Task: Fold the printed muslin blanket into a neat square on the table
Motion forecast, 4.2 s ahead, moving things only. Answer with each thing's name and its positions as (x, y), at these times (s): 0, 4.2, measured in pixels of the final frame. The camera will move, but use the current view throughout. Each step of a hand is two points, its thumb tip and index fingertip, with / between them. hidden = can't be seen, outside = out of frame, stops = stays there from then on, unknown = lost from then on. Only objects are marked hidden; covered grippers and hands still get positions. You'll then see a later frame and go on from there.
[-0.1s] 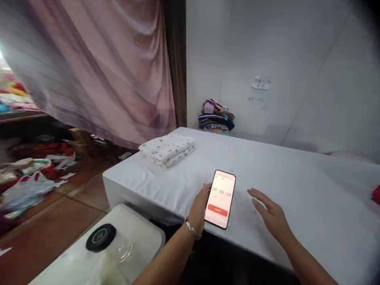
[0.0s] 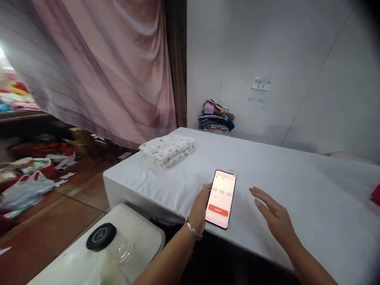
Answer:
smartphone: (221, 199) (134, 170)
right hand: (258, 203)/(252, 194) (253, 214)/(250, 206)

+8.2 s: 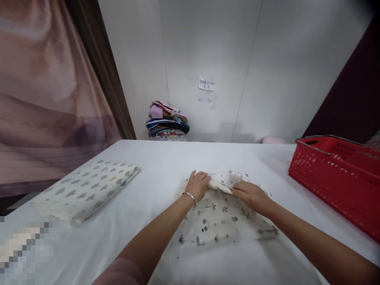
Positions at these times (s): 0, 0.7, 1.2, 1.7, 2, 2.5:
white muslin blanket with small mixed prints: (224, 210) (223, 208) (228, 209) (222, 178) (234, 81) (190, 187)
left hand: (206, 186)/(211, 180) (208, 246)/(212, 245) (177, 226)/(180, 226) unknown
right hand: (238, 193)/(233, 194) (264, 213)/(265, 221) (288, 225)/(286, 231) (276, 139)/(275, 140) (359, 63)/(344, 57) (194, 244)/(187, 246)

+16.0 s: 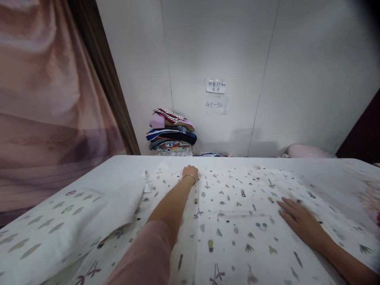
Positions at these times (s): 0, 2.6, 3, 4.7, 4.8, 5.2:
white muslin blanket with small mixed prints: (229, 226) (210, 237) (211, 264) (167, 276) outside outside
left hand: (196, 175)/(197, 174) outside outside/(254, 272) unknown
right hand: (281, 214)/(277, 203) outside (369, 279)/(340, 250) (199, 199)/(198, 197) (199, 212)/(197, 208) (211, 252)/(215, 248)

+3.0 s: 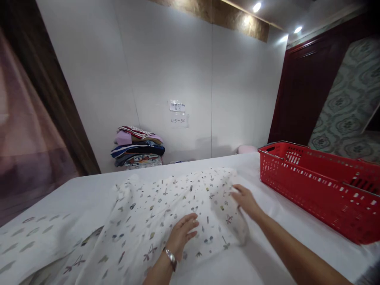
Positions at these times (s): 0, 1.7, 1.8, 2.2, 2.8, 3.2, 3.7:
white muslin blanket with small mixed prints: (172, 218) (145, 244) (145, 245) (148, 247) (151, 250) (153, 246) (149, 242)
right hand: (233, 194)/(230, 190) (166, 190)/(165, 190) (164, 195)/(164, 194) (171, 209)/(175, 209) (182, 207)/(185, 207) (183, 207)/(186, 208) (187, 206)/(191, 207)

